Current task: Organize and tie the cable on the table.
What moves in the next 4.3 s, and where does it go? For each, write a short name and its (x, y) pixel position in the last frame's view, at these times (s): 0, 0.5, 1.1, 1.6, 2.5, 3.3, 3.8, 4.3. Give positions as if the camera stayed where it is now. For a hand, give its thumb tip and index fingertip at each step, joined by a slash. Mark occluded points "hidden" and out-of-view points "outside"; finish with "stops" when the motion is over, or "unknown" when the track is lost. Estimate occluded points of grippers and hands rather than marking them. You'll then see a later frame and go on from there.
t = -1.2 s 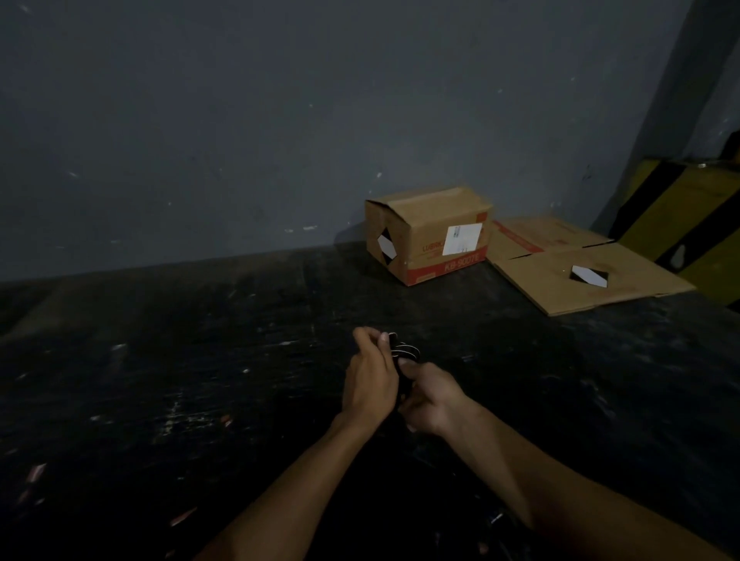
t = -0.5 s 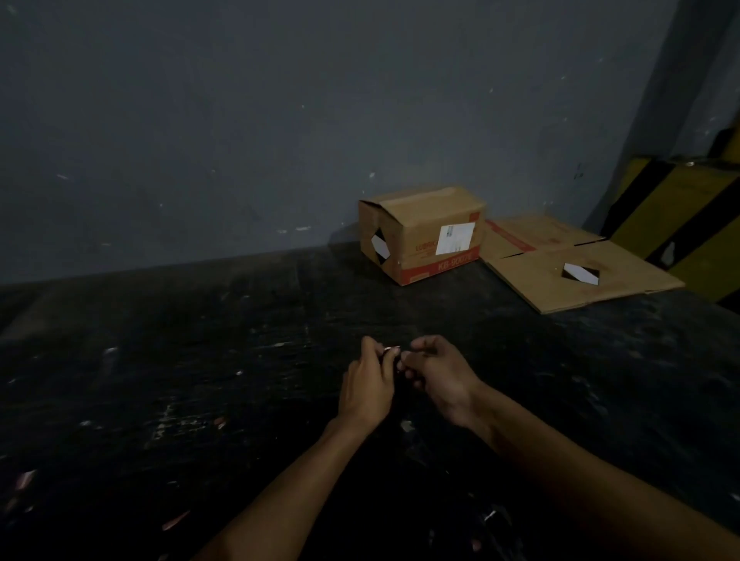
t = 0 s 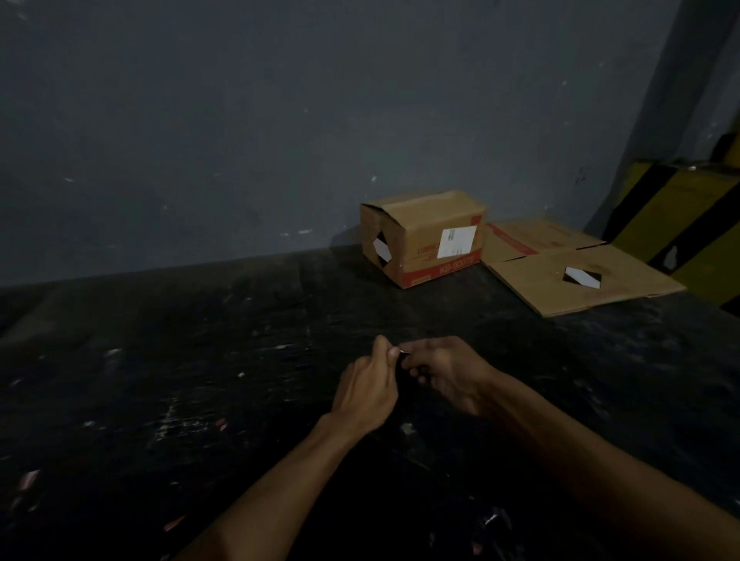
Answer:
coiled black cable: (401, 361) (406, 355) (414, 348) (422, 341) (424, 370) (423, 393) (404, 392) (391, 387)
black cable tie: (494, 522) (494, 522) (494, 522) (494, 522) hidden (478, 456) (421, 356) (402, 351)
left hand: (395, 349)/(390, 361) (403, 337)/(399, 346) (396, 361)/(399, 348) (397, 333)/(395, 321) (406, 342)/(413, 339) (409, 361)/(416, 357) (399, 354)/(415, 364) (395, 344)/(403, 361)
right hand: (405, 363)/(392, 356) (410, 342)/(407, 343) (451, 320)/(445, 321) (456, 344)/(447, 340) outside/(470, 546) (488, 514)/(467, 458) (426, 379)/(431, 315) (410, 360)/(408, 347)

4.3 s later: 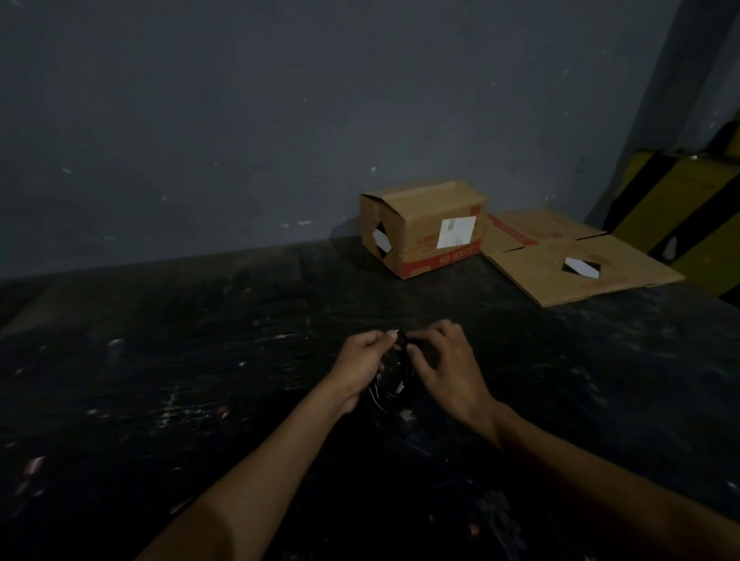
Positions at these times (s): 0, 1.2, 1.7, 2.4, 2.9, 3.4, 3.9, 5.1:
coiled black cable: (391, 372) (397, 348) (382, 351) (395, 351) (377, 347) (381, 349) (383, 360) (355, 402)
black cable tie: (401, 337) (412, 330) (407, 344) hidden hidden (385, 339) (383, 339) hidden
left hand: (394, 330)/(402, 347) (391, 327)/(395, 348) (373, 340)/(368, 316) (387, 346)/(395, 331) (377, 344)/(360, 325) (384, 354)/(373, 330) (380, 357)/(372, 339) (334, 402)/(333, 390)
right hand: (409, 346)/(407, 334) (422, 324)/(420, 328) (406, 353)/(407, 342) (394, 353)/(395, 340) (392, 357)/(390, 344) (392, 344)/(393, 340) (395, 339)/(389, 334) (377, 407)/(374, 390)

